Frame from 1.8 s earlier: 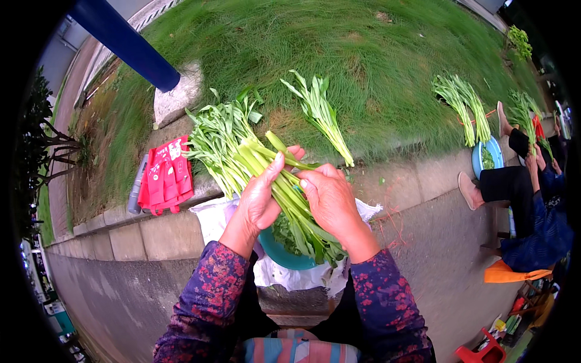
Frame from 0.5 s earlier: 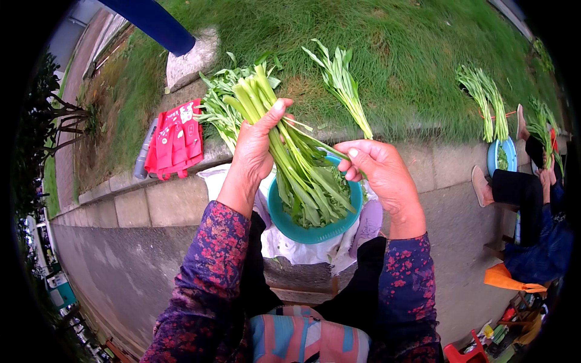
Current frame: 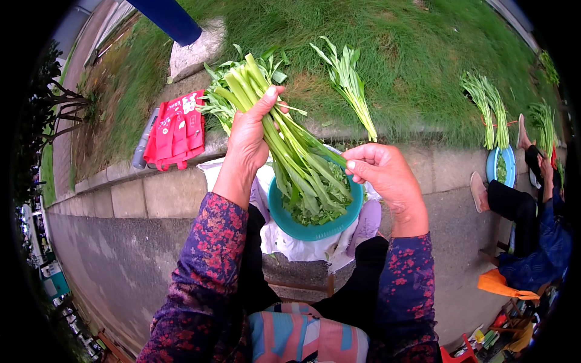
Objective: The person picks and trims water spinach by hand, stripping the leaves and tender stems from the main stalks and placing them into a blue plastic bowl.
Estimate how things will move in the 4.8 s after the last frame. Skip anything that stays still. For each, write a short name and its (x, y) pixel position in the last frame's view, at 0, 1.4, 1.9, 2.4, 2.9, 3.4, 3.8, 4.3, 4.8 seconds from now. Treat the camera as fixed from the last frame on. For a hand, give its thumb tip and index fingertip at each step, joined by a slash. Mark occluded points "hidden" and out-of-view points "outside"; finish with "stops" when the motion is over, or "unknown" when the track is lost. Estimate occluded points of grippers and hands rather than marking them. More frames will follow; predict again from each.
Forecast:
bunch of water spinach stalks: (283, 138) (288, 138) (312, 154) (309, 149) (264, 154) (235, 155) (248, 150) (260, 161) (269, 156)
left hand: (272, 89)/(281, 90) (287, 93)/(291, 97) (333, 123)/(330, 122) (326, 123)/(325, 124) (264, 128)/(268, 130) (239, 116)/(243, 117) (267, 118)/(268, 121) (286, 130)/(284, 134) (294, 127)/(289, 131)
right hand: (350, 161)/(345, 158) (379, 151)/(376, 147) (346, 149)/(348, 147) (338, 156)/(342, 158) (285, 173)/(294, 177) (265, 221)/(268, 216) (323, 150)/(324, 157) (300, 156)/(300, 153) (361, 145)/(360, 145)

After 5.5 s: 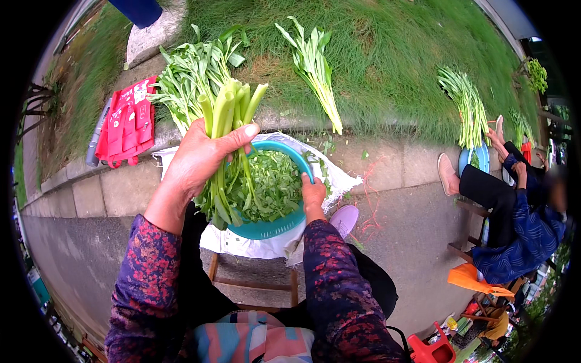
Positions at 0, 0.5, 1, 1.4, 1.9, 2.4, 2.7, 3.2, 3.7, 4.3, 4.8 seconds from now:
bunch of water spinach stalks: (222, 152) (234, 147) (244, 153) (242, 151) (246, 153) (253, 153) (253, 153) (256, 155) (254, 156) (261, 161) (270, 164)
left hand: (256, 127)/(250, 127) (262, 142)/(253, 135) (277, 157)/(259, 155) (276, 156)/(257, 154) (276, 159)/(264, 151) (283, 159)/(267, 152) (284, 159)/(266, 156) (288, 163)/(270, 158) (285, 165)/(268, 156) (288, 174)/(279, 154) (295, 179)/(284, 159)
right hand: (309, 174)/(309, 181) (324, 166)/(321, 160) (307, 166)/(305, 155) (312, 164)/(317, 162) (313, 169)/(313, 166) (336, 183)/(333, 178) (335, 195)/(332, 184) (336, 182)/(337, 181) (300, 159)/(297, 159) (321, 169)/(318, 162) (331, 188)/(330, 181)

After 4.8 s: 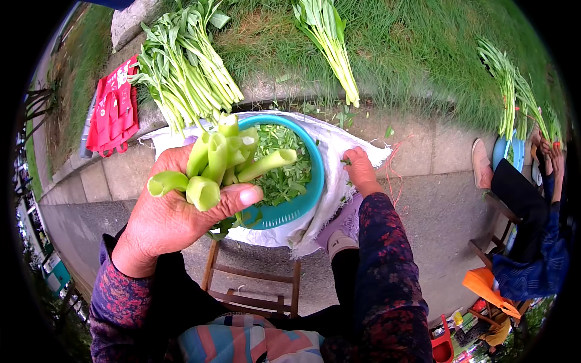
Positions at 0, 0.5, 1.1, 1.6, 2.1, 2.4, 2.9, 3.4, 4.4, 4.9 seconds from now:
bunch of water spinach stalks: (221, 172) (205, 170) (213, 171) (182, 157) (140, 142) (142, 144) (131, 154) (135, 255) (148, 168) (187, 202)
blue plastic bowl of leaves: (270, 172) (270, 172) (270, 172) (270, 172) (264, 170) (292, 153) (290, 154) (262, 184) stops
left hand: (259, 197)/(250, 159) (248, 193)/(237, 159) (248, 195)/(241, 153) (222, 170)/(215, 146) (168, 134)/(167, 112) (169, 142)/(171, 121) (153, 147)/(156, 125) (93, 213)/(122, 193) (170, 144)/(182, 136) (169, 147)/(191, 139)
right hand: (345, 168)/(345, 159) (314, 152)/(314, 150) (355, 168)/(356, 162) (349, 162)/(350, 159) (311, 159)/(324, 147) (343, 138)/(349, 137) (343, 143)/(354, 143) (293, 173)/(295, 181) (257, 181)/(250, 174) (217, 209)/(218, 192)

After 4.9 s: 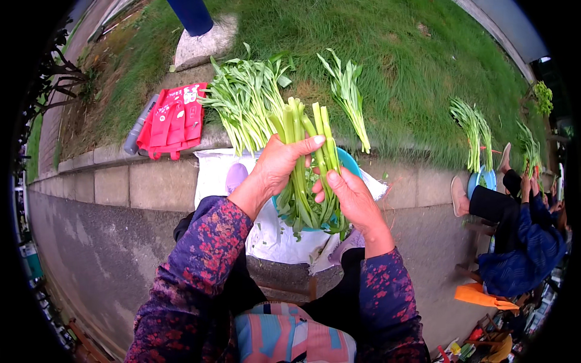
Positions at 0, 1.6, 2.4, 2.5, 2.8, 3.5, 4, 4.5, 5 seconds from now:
bunch of water spinach stalks: (307, 171) (302, 163) (291, 156) (289, 154) (255, 129) (298, 158) (315, 166) (313, 166) (315, 171)
left hand: (321, 138)/(320, 140) (316, 136)/(311, 130) (287, 107)/(288, 109) (280, 104)/(281, 106) (224, 91)/(225, 91) (306, 129)/(303, 128) (332, 145)/(332, 140) (329, 141)/(329, 139) (334, 154)/(337, 151)
right hand: (330, 171)/(317, 173) (334, 167)/(333, 166) (356, 156)/(354, 158) (357, 157)/(354, 159) (351, 175)/(350, 176) (341, 165)/(352, 147) (335, 168)/(331, 161) (331, 173)/(324, 170) (341, 166)/(331, 160)

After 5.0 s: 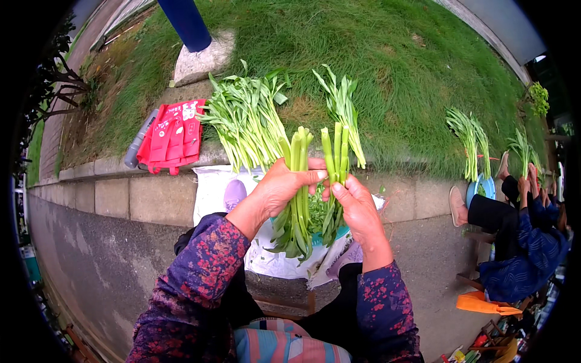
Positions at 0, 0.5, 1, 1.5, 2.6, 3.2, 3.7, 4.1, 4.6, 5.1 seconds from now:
bunch of water spinach stalks: (309, 189) (309, 190) (310, 193) (286, 175) (279, 168) (283, 172) (267, 157) (279, 162) (280, 166) (288, 171)
left hand: (327, 172)/(330, 169) (324, 165)/(321, 163) (333, 179)/(339, 166) (311, 184)/(318, 170) (306, 182)/(323, 165) (307, 195)/(324, 179) (287, 140)/(284, 122) (268, 126)/(272, 116) (271, 128)/(275, 122) (290, 140)/(294, 134)
right hand: (334, 184)/(325, 177) (333, 188)/(319, 185) (324, 198)/(314, 197) (356, 175)/(359, 171) (336, 193)/(336, 198) (331, 213)/(330, 215) (347, 209)/(343, 214) (350, 211)/(352, 212) (358, 201)/(354, 193) (338, 195)/(338, 195)

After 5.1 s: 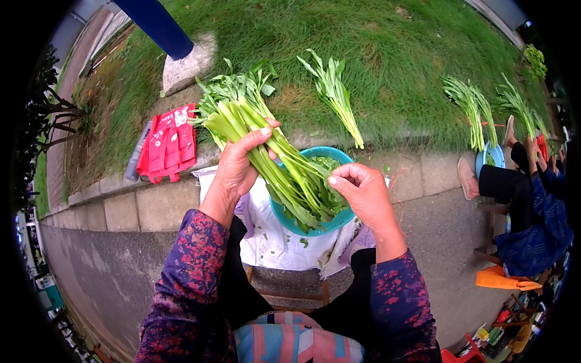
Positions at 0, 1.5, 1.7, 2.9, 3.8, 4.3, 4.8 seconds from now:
bunch of water spinach stalks: (272, 162) (281, 157) (284, 156) (278, 152) (282, 155) (272, 154) (264, 147)
left hand: (269, 129)/(275, 122) (273, 126)/(274, 119) (274, 126)/(274, 118) (273, 122)/(274, 116) (288, 131)/(286, 123) (242, 116)/(251, 111) (245, 118)/(251, 111)
right hand: (330, 180)/(331, 179) (353, 161)/(352, 164) (361, 158)/(360, 161) (331, 173)/(338, 170) (348, 161)/(346, 163) (368, 152)/(367, 152) (358, 169)/(357, 165)

